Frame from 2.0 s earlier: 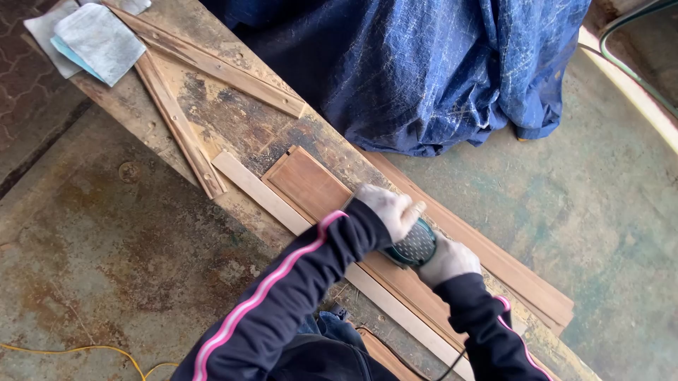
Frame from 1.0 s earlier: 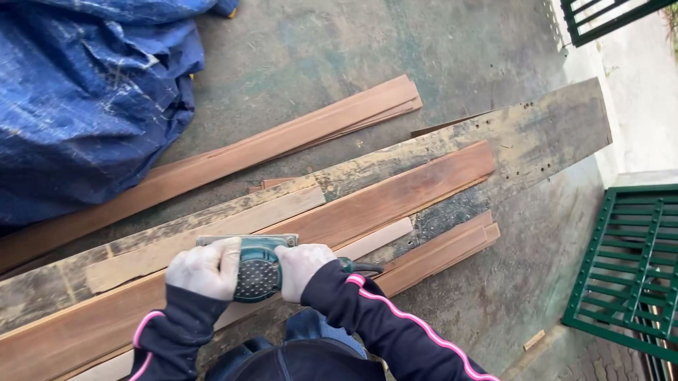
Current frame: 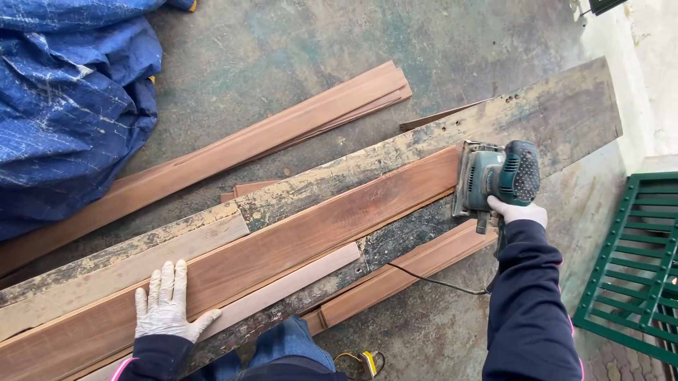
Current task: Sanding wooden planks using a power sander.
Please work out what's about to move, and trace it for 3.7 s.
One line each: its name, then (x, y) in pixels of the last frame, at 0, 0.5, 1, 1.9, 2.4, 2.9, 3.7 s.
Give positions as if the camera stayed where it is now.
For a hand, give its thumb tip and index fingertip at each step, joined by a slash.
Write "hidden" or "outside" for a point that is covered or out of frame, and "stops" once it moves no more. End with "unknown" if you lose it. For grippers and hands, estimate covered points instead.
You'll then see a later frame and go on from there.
teal power sander: (498, 178) hidden hidden (475, 214) hidden hidden hidden
wide reddish-brown wooden plank: (217, 275) (274, 256) (271, 252) (275, 304) (167, 274) (84, 293) (158, 258)
left hand: (220, 311)/(180, 262) (179, 282)/(122, 252) (57, 328)/(4, 302) outside outside outside outside

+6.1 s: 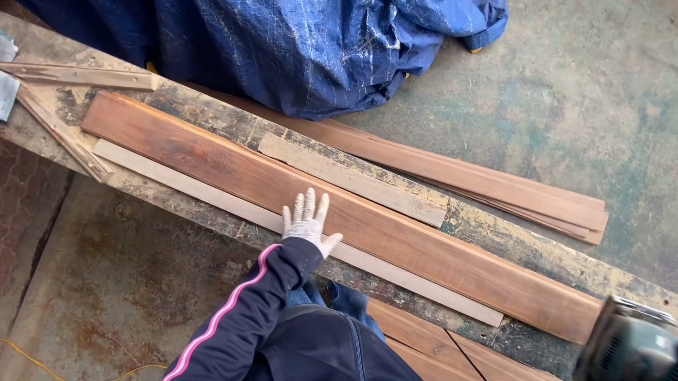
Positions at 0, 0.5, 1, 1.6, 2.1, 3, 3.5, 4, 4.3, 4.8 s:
teal power sander: hidden (366, 236) (332, 231) (280, 217) (215, 186) (107, 127) (125, 147) (246, 207) (269, 194) (180, 143)
wide reddish-brown wooden plank: (350, 224) (326, 198) stops
left hand: (339, 237)/(323, 192) (404, 253)/(390, 211) (345, 220)/(326, 209) (266, 182)/(265, 182) (185, 141)/(196, 154) (89, 86)/(101, 104) (104, 107)/(116, 125) (216, 165)/(225, 179) (239, 151)/(247, 164) (148, 98)/(164, 119)

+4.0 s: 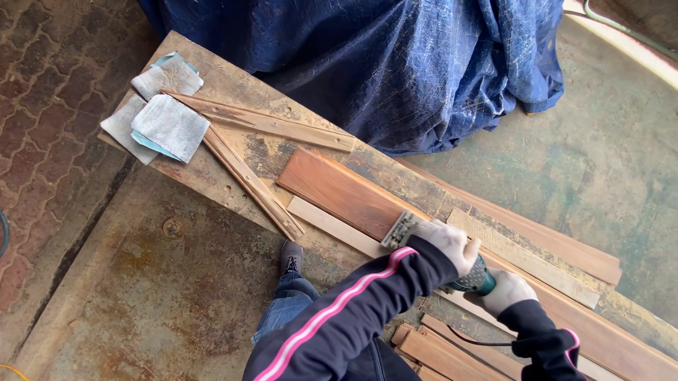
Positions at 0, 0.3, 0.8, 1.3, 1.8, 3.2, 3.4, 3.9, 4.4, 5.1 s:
teal power sander: (461, 270) (476, 257) (400, 201) (345, 167) (447, 225) (388, 192) (352, 174) (354, 175) (458, 242) (534, 301)
left hand: (476, 241)/(455, 245) (489, 227)/(469, 232) (401, 161)/(386, 174) (344, 125)/(333, 138) (458, 186)/(439, 196) (388, 152)/(375, 165) (346, 130)/(336, 145) (352, 132)/(340, 144) (472, 204)/(455, 209) (551, 277)/(528, 275)
right hand: (465, 296)/(479, 287) (479, 284)/(492, 277) (413, 227)/(421, 211) (359, 197)/(376, 183) (451, 255)/(466, 246) (400, 223)/(413, 207) (364, 204)/(377, 187) (364, 207)/(378, 192) (462, 270)/(475, 258) (529, 323)/(547, 316)

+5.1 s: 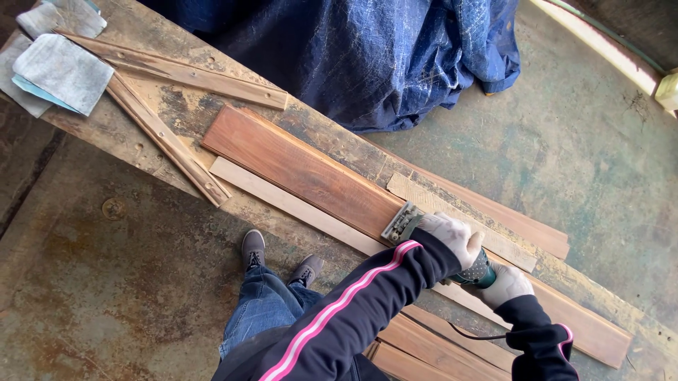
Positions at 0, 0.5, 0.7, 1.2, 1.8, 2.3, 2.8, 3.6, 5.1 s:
teal power sander: (466, 265) (393, 226) (352, 202) (263, 138) (361, 201) (407, 224) (291, 158) (344, 182) (220, 103)
left hand: (479, 236)/(460, 237) (396, 192)/(382, 196) (350, 161)/(338, 169) (255, 87)/(247, 104) (353, 159)/(342, 171) (409, 192)/(392, 194) (276, 109)/(271, 125) (331, 135)/(320, 148) (201, 39)/(198, 65)
right hand: (462, 287)/(480, 280) (394, 250)/(412, 239) (361, 224)/(377, 212) (275, 167)/(297, 154) (368, 229)/(386, 216) (410, 250)/(434, 243) (304, 183)/(322, 171) (351, 209)/(369, 195) (236, 134)/(258, 120)

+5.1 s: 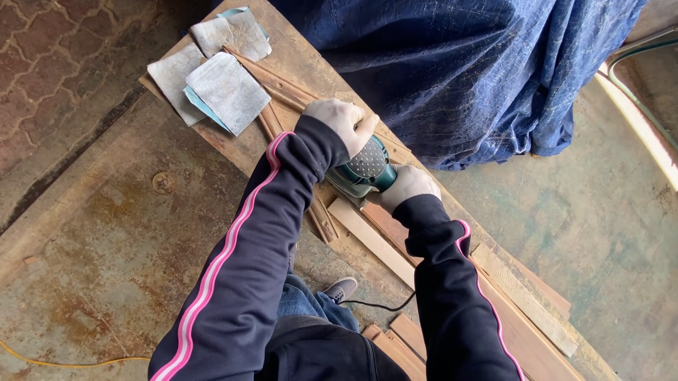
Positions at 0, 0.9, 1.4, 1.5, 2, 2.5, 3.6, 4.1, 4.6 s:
teal power sander: (363, 167) (505, 330) (506, 331) (498, 318) (409, 220) (389, 190) (451, 284) (423, 268) (500, 340)
left hand: (377, 115)/(356, 129) (533, 309)/(505, 306) (531, 313)/(507, 307) (522, 296)/(498, 292) (424, 180)/(403, 185) (397, 138)/(379, 148) (472, 254)/(448, 256) (440, 231)/(419, 233) (532, 322)/(495, 316)
right hand: (367, 199)/(385, 186) (494, 347)/(510, 340) (493, 349)/(511, 340) (485, 334)/(502, 325) (412, 248)/(427, 233) (391, 223)/(405, 201) (446, 305)/(458, 291) (424, 290)/(434, 272) (491, 356)/(504, 345)

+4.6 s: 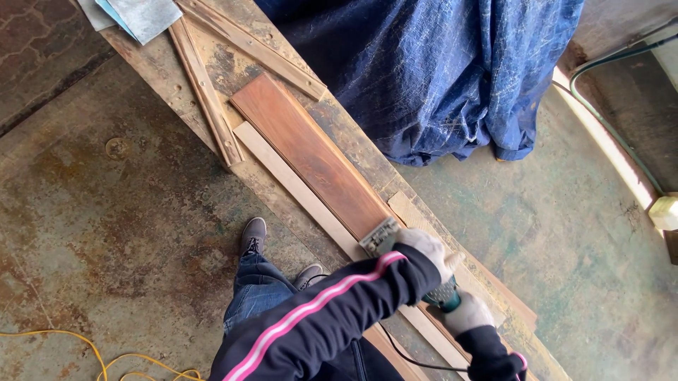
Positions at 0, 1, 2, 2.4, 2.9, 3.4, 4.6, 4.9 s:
teal power sander: (434, 286) (374, 200) (300, 124) (380, 210) (439, 258) (368, 162) (401, 221) (384, 201)
left hand: (458, 254)/(425, 254) (386, 156)/(364, 165) (305, 68)/(290, 87) (392, 162)/(371, 173) (458, 220)/(433, 225) (377, 108)/(360, 121) (419, 172)/(397, 180) (397, 152)/(377, 164)
right hand: (429, 308)/(446, 301) (375, 226)/(393, 216) (305, 154)/(322, 142) (378, 238)/(397, 229) (431, 283)/(450, 280) (368, 191)/(388, 184) (392, 247)/(414, 249) (376, 229)/(400, 228)

